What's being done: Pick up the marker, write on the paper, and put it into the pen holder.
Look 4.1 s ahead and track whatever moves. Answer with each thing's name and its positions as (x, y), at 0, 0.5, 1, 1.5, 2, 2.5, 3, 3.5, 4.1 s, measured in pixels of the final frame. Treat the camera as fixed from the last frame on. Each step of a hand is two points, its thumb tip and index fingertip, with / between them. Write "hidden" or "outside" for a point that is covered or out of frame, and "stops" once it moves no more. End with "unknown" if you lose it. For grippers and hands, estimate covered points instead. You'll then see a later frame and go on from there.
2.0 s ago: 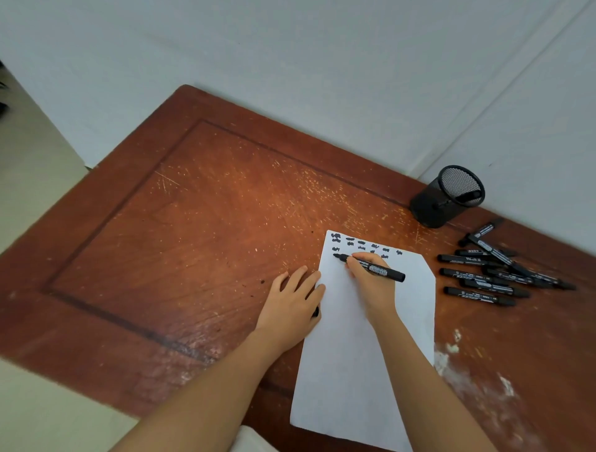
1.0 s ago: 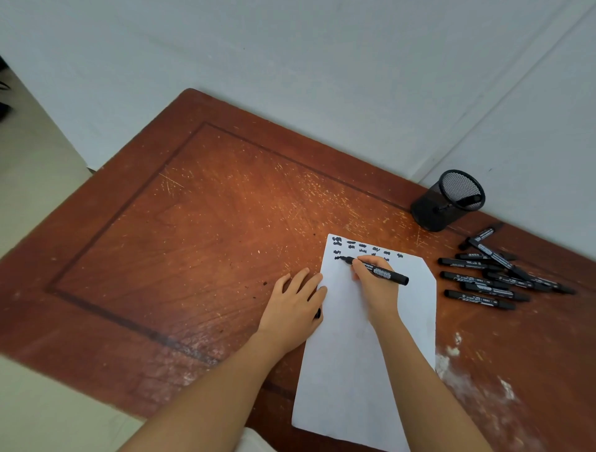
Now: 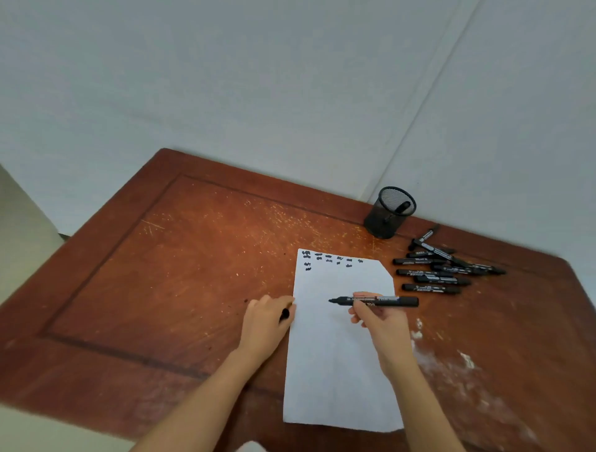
black marker: (375, 301) (384, 310) (372, 317) (376, 322) (371, 327) (371, 319) (364, 322) (378, 312) (387, 302)
left hand: (289, 306)/(293, 307) (318, 309)/(329, 308) (329, 322)/(343, 327) (354, 359)/(362, 368) (354, 359)/(328, 358) (325, 321)/(323, 339) (315, 369)/(315, 340) (330, 322)/(334, 324) (339, 324)/(337, 337)
right hand: (354, 302)/(352, 295) (354, 308)/(356, 310) (348, 323)/(349, 324) (351, 336)/(346, 337) (389, 295)/(392, 322) (397, 291)/(395, 313) (391, 307)/(392, 317) (408, 284)/(412, 307) (368, 307)/(359, 301)

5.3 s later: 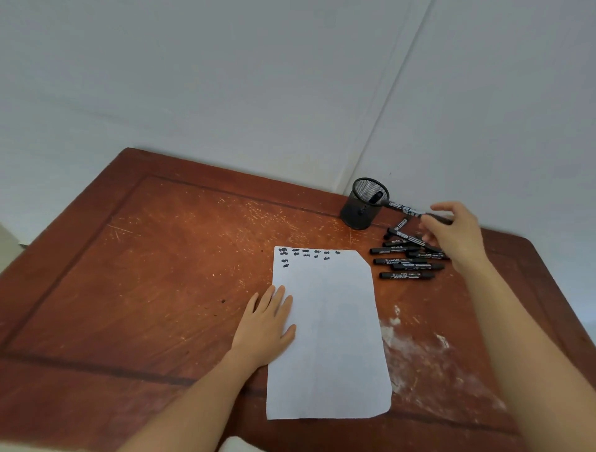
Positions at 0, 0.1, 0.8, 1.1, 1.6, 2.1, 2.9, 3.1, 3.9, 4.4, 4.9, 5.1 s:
black marker: (416, 212) (417, 204) (388, 191) (385, 194) (366, 195) stops
black marker: (406, 276) (406, 276) (406, 276) (406, 276) (406, 276) (404, 273) (415, 267) (394, 289) (339, 315) (346, 330) (342, 329) (341, 327)
left hand: (290, 329)/(281, 317) (290, 328)/(281, 317) (292, 324)/(283, 308) (291, 324)/(283, 309) (291, 324)/(283, 309) (290, 323)/(282, 308) (289, 323)/(282, 306) (292, 319)/(287, 298) (313, 319)/(301, 335) (313, 327)/(298, 342) (319, 333)/(298, 350) (311, 327)/(290, 351)
right hand: (424, 215)/(428, 205) (425, 197)/(429, 197) (391, 193)/(393, 186) (390, 198)/(390, 187) (422, 237)/(420, 226) (407, 277)/(401, 265) (414, 268)/(416, 258) (393, 284)/(392, 280) (341, 308)/(341, 299) (320, 321)/(321, 326) (325, 324)/(320, 323) (326, 317)/(323, 326)

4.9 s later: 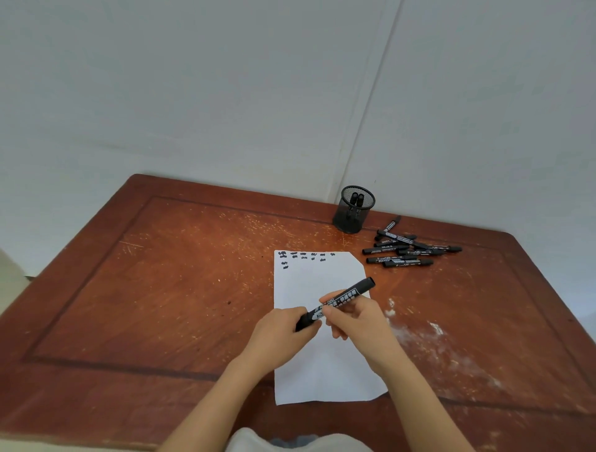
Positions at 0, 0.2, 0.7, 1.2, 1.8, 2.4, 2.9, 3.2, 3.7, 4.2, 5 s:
black marker: (335, 303) (335, 301) (342, 294) (434, 236) (359, 272) (326, 270) (331, 260) (319, 259) (319, 260) (321, 260) (352, 276)
left hand: (318, 317)/(300, 332) (310, 314)/(293, 333) (310, 307)/(302, 323) (290, 286)/(274, 298) (284, 326)/(287, 304) (290, 318)/(290, 315) (291, 316)/(290, 311) (290, 315)/(289, 310) (291, 315)/(289, 312) stops
right hand: (322, 305)/(317, 303) (322, 300)/(319, 305) (331, 286)/(331, 302) (416, 226)/(421, 237) (340, 263)/(338, 264) (313, 264)/(310, 264) (321, 259)/(321, 258) (308, 259)/(306, 254) (310, 260)/(308, 256) (311, 260)/(310, 256) (339, 275)/(340, 271)

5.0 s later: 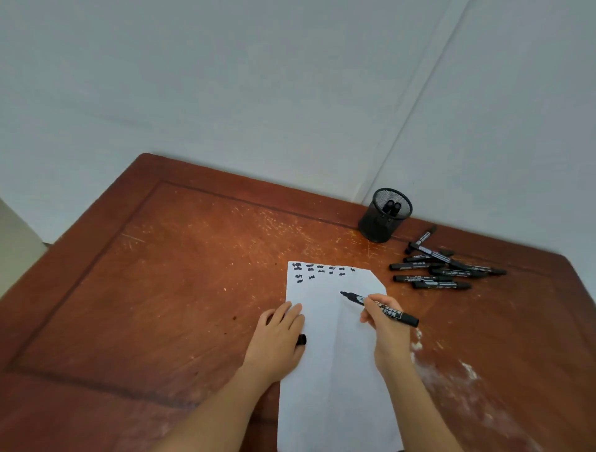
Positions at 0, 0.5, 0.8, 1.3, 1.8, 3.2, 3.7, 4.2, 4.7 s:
black marker: (380, 308) (399, 343) (402, 353) (390, 356) (385, 365) (366, 361) (388, 335) (461, 312) (436, 313)
left hand: (302, 344)/(302, 335) (293, 322)/(304, 314) (313, 323)/(325, 325) (332, 338)/(341, 338) (340, 349)/(345, 347) (330, 348)/(318, 352) (348, 369)/(364, 305) (309, 349)/(296, 335) (302, 353)/(288, 341)
right hand: (363, 301)/(365, 298) (396, 336)/(379, 330) (399, 349)/(394, 354) (394, 367)/(390, 370) (414, 356)/(383, 366) (382, 349)/(361, 372) (383, 343)/(378, 332) (462, 293)/(447, 292) (441, 333)/(423, 300)

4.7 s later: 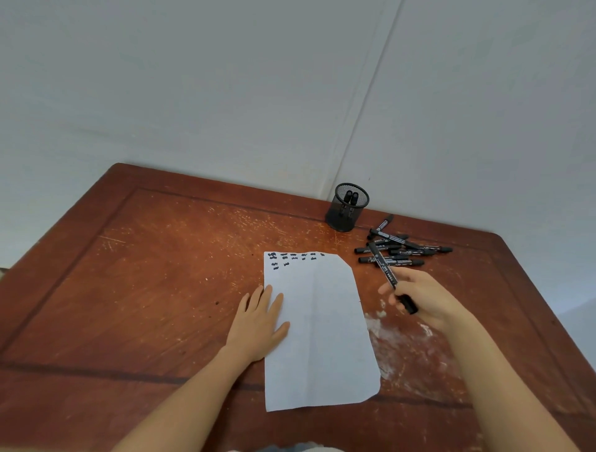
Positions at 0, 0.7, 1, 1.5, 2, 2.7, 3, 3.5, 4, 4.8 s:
black marker: (391, 277) (380, 207) (378, 185) (373, 192) (361, 196) (361, 201) stops
black marker: (402, 263) (402, 263) (402, 263) (402, 263) (402, 263) (402, 263) (402, 263) (400, 267) (402, 277) (361, 296)
left hand: (281, 329)/(268, 323) (284, 321)/(272, 309) (282, 328)/(271, 320) (283, 325)/(273, 316) (284, 324)/(274, 312) (283, 323)/(272, 315) (283, 322)/(272, 314) (283, 322)/(272, 312) (283, 322)/(273, 312) (295, 306)/(290, 286)
right hand: (394, 290)/(379, 268) (390, 212)/(390, 202) (384, 191)/(382, 186) (376, 197)/(377, 188) (367, 199)/(365, 181) (392, 238)/(392, 226) (400, 263)/(394, 254) (395, 271)/(392, 260) (392, 272)/(385, 266) (374, 289)/(375, 287)

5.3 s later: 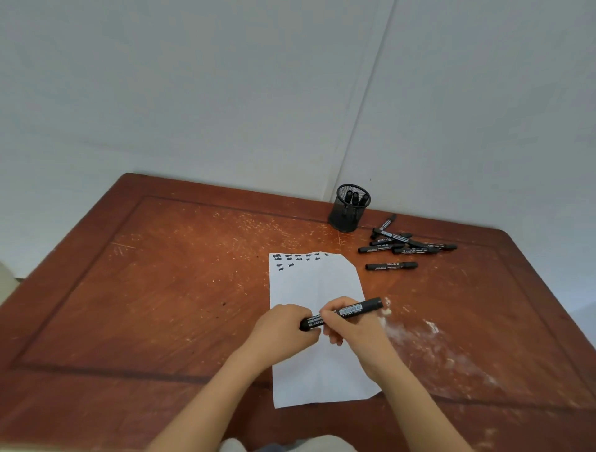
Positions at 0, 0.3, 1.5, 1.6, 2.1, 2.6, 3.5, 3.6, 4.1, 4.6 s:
black marker: (339, 315) (338, 316) (542, 263) (489, 264) (423, 274) (354, 281) (323, 265) (322, 263) (317, 264) (316, 264)
left hand: (314, 325)/(304, 335) (309, 323)/(302, 338) (203, 294)/(202, 324) (229, 273)/(223, 303) (272, 287)/(269, 306) (273, 330)/(276, 317) (275, 316)/(277, 311) (275, 316)/(277, 311) (275, 317)/(278, 313) (276, 329)/(277, 313)
right hand: (322, 311)/(322, 314) (318, 309)/(324, 322) (528, 242)/(537, 257) (471, 246)/(478, 257) (403, 259)/(399, 258) (337, 279)/(336, 279) (313, 264)/(313, 264) (313, 264)/(313, 263) (308, 264)/(308, 263) (307, 263)/(306, 262)

